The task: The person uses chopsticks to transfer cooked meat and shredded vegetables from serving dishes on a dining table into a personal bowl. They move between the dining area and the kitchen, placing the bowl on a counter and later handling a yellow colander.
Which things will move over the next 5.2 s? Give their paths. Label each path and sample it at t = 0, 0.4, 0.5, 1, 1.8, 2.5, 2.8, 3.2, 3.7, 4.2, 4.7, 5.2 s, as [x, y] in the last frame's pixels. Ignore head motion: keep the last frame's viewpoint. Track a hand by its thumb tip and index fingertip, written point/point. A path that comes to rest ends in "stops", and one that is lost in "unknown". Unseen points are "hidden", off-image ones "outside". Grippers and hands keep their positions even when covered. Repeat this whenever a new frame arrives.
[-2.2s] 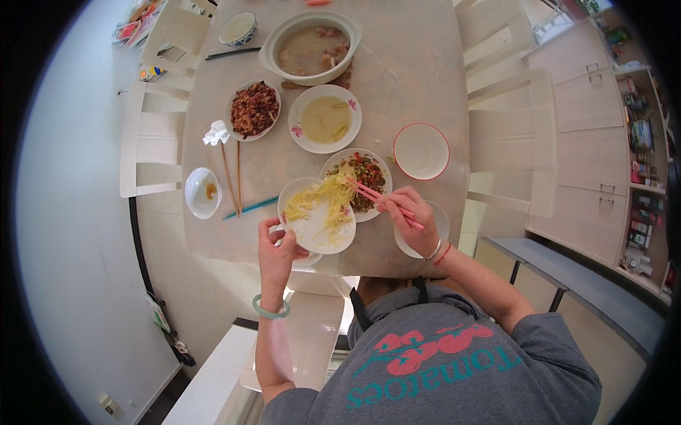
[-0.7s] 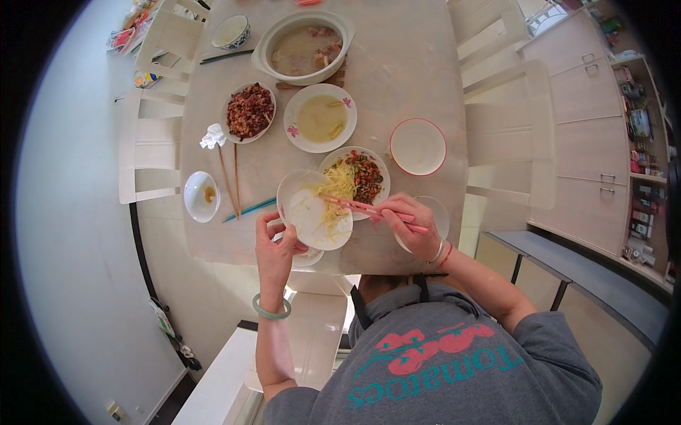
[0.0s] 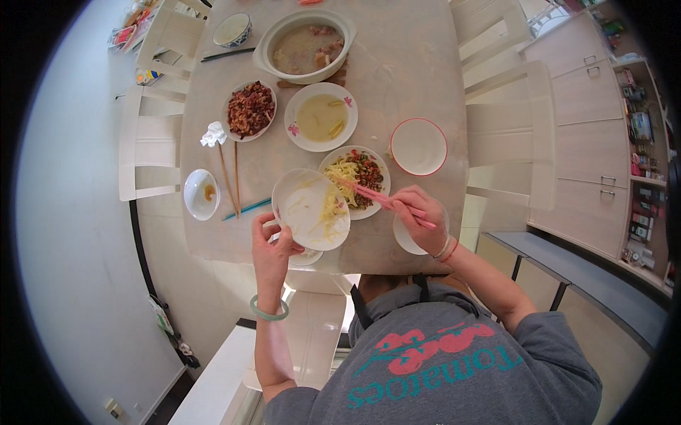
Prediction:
pair of pink chopsticks: [381, 200] [383, 215] [383, 210] [381, 208] [364, 201] [389, 210] [361, 220] [375, 203] [374, 221] [387, 209] [384, 225] [382, 219]
right hand: [395, 207]/[391, 202] [396, 218]/[390, 213] [396, 216]/[390, 210] [391, 214]/[387, 207] [380, 207]/[376, 205] [405, 205]/[400, 209] [389, 211]/[378, 214] [397, 199]/[388, 201] [401, 210]/[390, 217] [407, 207]/[398, 206] [405, 220]/[398, 222] [396, 220]/[393, 218]

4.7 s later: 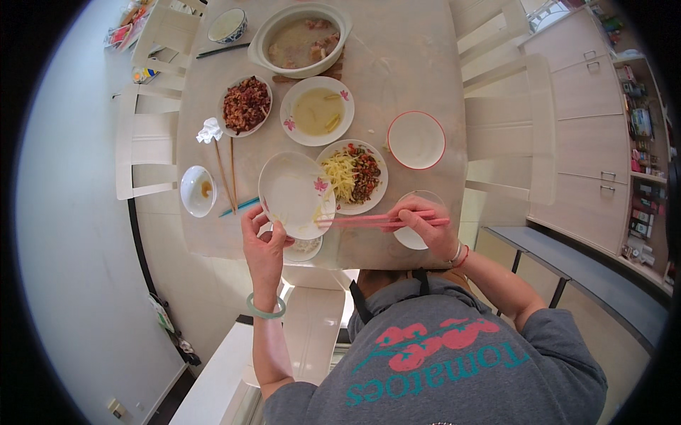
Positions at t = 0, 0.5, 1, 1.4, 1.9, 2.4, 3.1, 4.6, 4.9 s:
white plate with pink flowers: [297, 195] [300, 195] [297, 195] [295, 192] [296, 197] [291, 203] [297, 201] [247, 176] [247, 176]
pair of pink chopsticks: [381, 220] [379, 213] [381, 219] [385, 213] [383, 204] [389, 200] [379, 205] [338, 192] [351, 161]
left hand: [278, 219]/[265, 207] [282, 220]/[270, 206] [277, 220]/[264, 208] [280, 219]/[264, 206] [279, 223]/[265, 209] [271, 229]/[259, 216] [275, 227]/[266, 215] [254, 164]/[259, 157] [271, 121]/[274, 121]
right hand: [402, 214]/[395, 216] [394, 214]/[390, 212] [397, 220]/[393, 218] [397, 216]/[395, 213] [391, 209]/[389, 204] [398, 207]/[398, 202] [385, 210]/[382, 203] [344, 198]/[339, 192] [368, 164]/[361, 162]

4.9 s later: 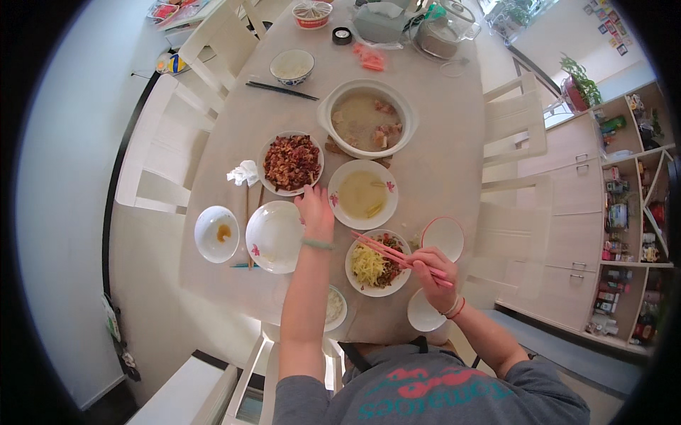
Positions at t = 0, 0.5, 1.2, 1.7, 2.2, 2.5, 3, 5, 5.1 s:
pair of pink chopsticks: [400, 257] [416, 254] [423, 271] [436, 364] outside outside outside outside outside
white dish of red-brown cooked meat: [292, 163] [286, 163] [323, 265] [364, 373] outside outside outside outside outside
left hand: [304, 184]/[303, 183] [303, 180]/[293, 183] [315, 287]/[306, 272] [351, 365]/[338, 349] outside/[357, 423] outside outside outside outside
right hand: [415, 263]/[409, 260] [437, 252]/[426, 252] [447, 266]/[435, 265] [458, 358]/[449, 357] [429, 423]/[421, 420] outside outside outside outside

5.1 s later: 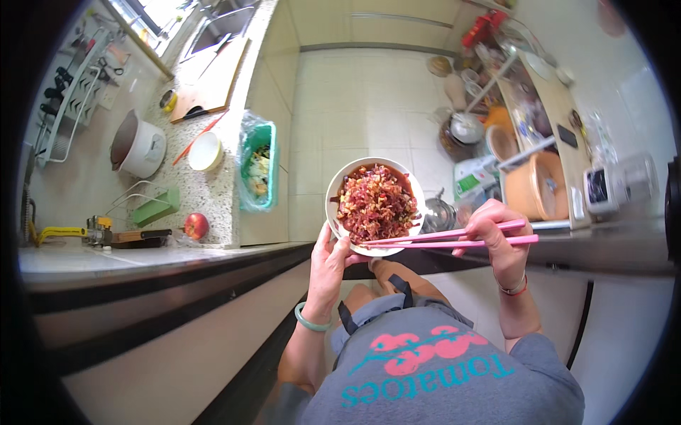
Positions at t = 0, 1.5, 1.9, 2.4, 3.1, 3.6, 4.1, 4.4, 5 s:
pair of pink chopsticks: [447, 239] [302, 106] [289, 89] [290, 105] [292, 116] [341, 58] [469, 34] [504, 43] [562, 94]
white dish of red-brown cooked meat: [376, 205] [281, 156] [283, 150] [279, 160] [276, 156] [307, 95] [414, 41] [466, 34] [538, 68]
left hand: [346, 235]/[347, 218] [283, 183]/[278, 179] [287, 174]/[280, 174] [288, 182]/[280, 183] [282, 180]/[275, 179] [305, 121]/[296, 119] [398, 55]/[394, 53] [447, 41]/[448, 40] [523, 63]/[525, 66]
right hand: [479, 225]/[472, 233] [314, 92]/[312, 100] [298, 81]/[295, 84] [302, 99]/[295, 99] [311, 110]/[301, 108] [360, 58]/[353, 54] [479, 39]/[478, 37] [504, 49]/[507, 42] [580, 112]/[575, 106]

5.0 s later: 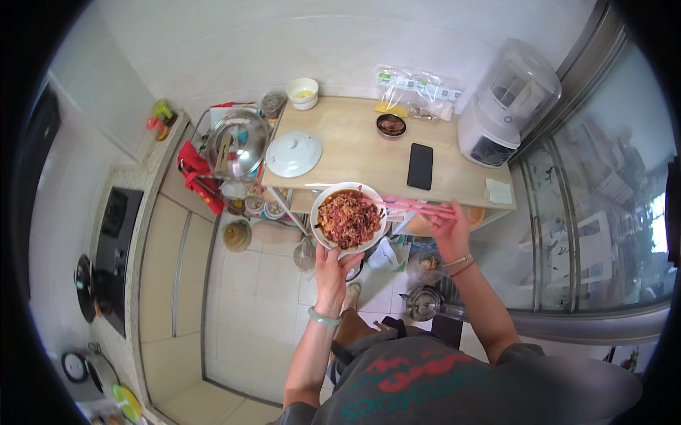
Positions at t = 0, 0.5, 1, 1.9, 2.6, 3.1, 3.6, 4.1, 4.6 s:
pair of pink chopsticks: [410, 207] [369, 163] [367, 154] [444, 346] outside outside outside outside outside
white dish of red-brown cooked meat: [349, 218] [347, 142] [348, 126] [358, 133] stops
left hand: [337, 248]/[333, 232] [343, 165]/[337, 157] [339, 146]/[336, 145] [450, 334]/[457, 330] outside outside outside outside outside
right hand: [453, 204]/[443, 208] [390, 167]/[377, 158] [392, 164]/[383, 155] [432, 372]/[431, 358] outside outside outside outside outside

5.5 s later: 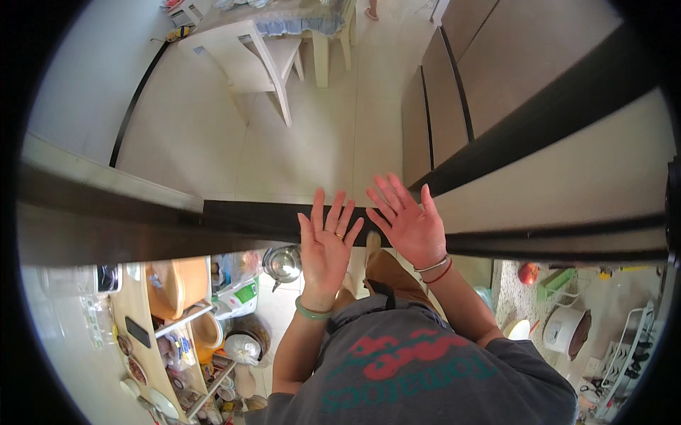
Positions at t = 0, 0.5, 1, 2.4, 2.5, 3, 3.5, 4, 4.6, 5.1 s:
white dish of chopped vegetables with red chili: hidden outside outside outside outside outside outside [316, 11] [480, 54] [451, 263]
left hand: [298, 224]/[320, 198] [316, 75]/[336, 66] [293, 18]/[304, 14] [283, 7]/[279, 15] [285, 7]/[280, 14] [286, 6]/[279, 9] outside/[280, 1] [343, 36]/[331, 47] [493, 96]/[485, 122] [474, 257]/[456, 288]
right hand: [429, 186]/[390, 176] [407, 53]/[377, 52] outside/[335, 0] outside outside/[301, 0] outside/[301, 2] outside [329, 16]/[316, 25] [442, 49]/[426, 61] [410, 200]/[390, 228]

